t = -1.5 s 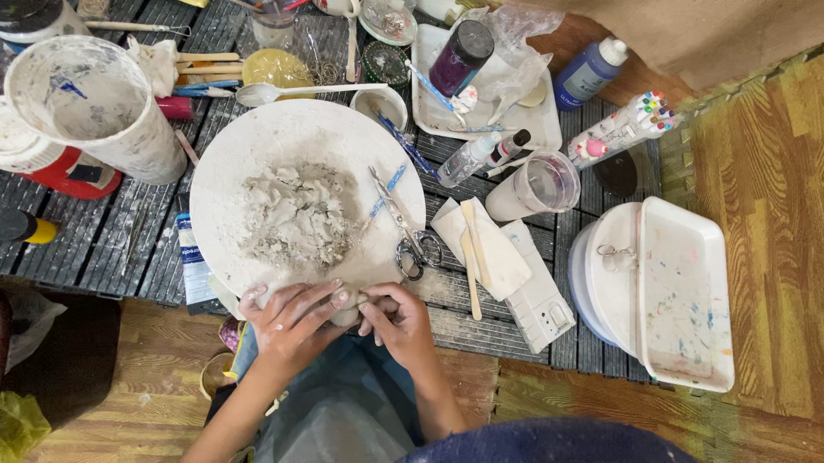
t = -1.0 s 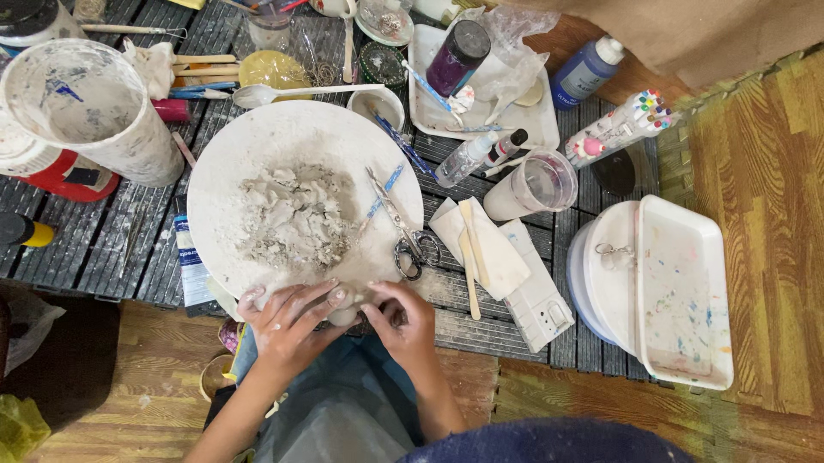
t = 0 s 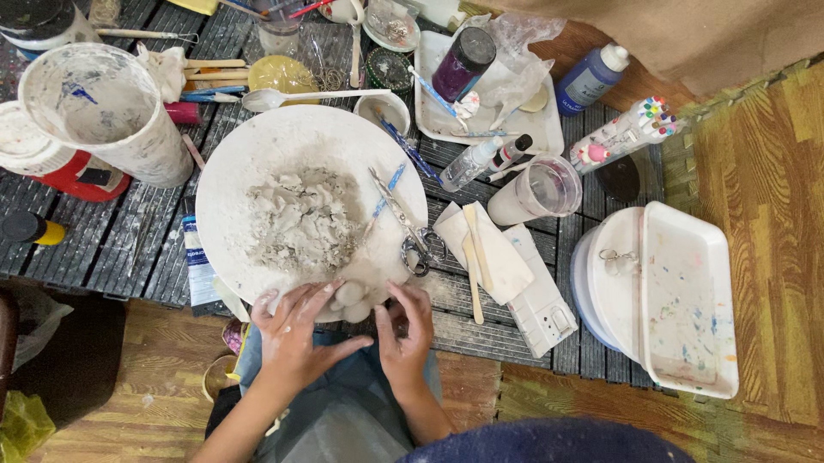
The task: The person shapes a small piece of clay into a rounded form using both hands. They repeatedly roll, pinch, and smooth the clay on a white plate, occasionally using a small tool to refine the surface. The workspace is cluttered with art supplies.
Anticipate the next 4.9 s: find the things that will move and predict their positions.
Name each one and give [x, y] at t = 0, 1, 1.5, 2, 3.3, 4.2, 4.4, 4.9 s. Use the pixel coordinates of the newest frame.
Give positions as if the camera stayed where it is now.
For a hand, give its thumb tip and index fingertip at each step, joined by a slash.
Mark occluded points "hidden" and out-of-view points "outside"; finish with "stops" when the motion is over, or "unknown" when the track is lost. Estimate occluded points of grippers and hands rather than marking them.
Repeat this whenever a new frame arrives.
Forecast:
small grey clay figure: [352, 301] [348, 301] [352, 297] [352, 297] [353, 296] [352, 297] [353, 297] [361, 287]
left hand: [365, 339]/[330, 285] [332, 321]/[323, 303] [334, 314]/[329, 304] [337, 318]/[330, 304] [341, 309]/[329, 300] [339, 306]/[326, 293] [333, 304]/[326, 290] [344, 324]/[334, 290]
right hand: [381, 309]/[391, 287] [373, 305]/[364, 283] [360, 315]/[369, 282] [363, 313]/[369, 281] [364, 312]/[368, 280] [361, 314]/[366, 281] [362, 313]/[367, 280] [383, 296]/[385, 276]

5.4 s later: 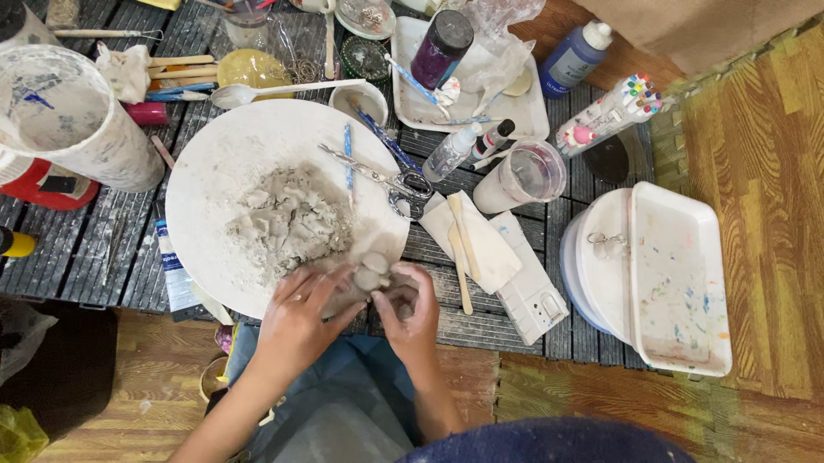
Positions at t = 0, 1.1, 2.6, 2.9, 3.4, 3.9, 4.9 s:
small grey clay figure: [368, 274] [348, 293] [346, 294] [348, 294] [350, 293] [345, 296] [344, 297]
left hand: [360, 305]/[349, 262] [356, 315]/[338, 267] [352, 318]/[339, 270] [349, 321]/[339, 271] stops
right hand: [378, 296]/[398, 270] [370, 300]/[370, 286] [367, 303]/[368, 287] [372, 299]/[369, 289] [377, 295]/[375, 287] [367, 303]/[369, 290] [373, 298]/[380, 289]

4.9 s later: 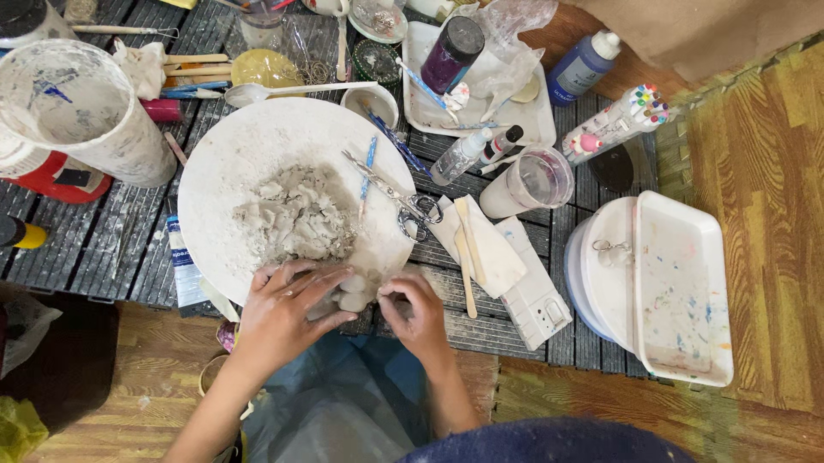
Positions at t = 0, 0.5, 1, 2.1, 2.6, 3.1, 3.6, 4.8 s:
left hand: [352, 320]/[347, 268] [350, 319]/[351, 270] [342, 316]/[337, 272] [347, 309]/[345, 284] [345, 310]/[345, 283] [344, 310]/[341, 284] [344, 307]/[334, 273] [345, 306]/[331, 271]
right hand: [380, 296]/[387, 288] [379, 256]/[392, 251] [356, 309]/[362, 292] [359, 305]/[382, 275] [362, 306]/[385, 274] [361, 305]/[380, 272] [354, 307]/[358, 293] [364, 303]/[371, 285]

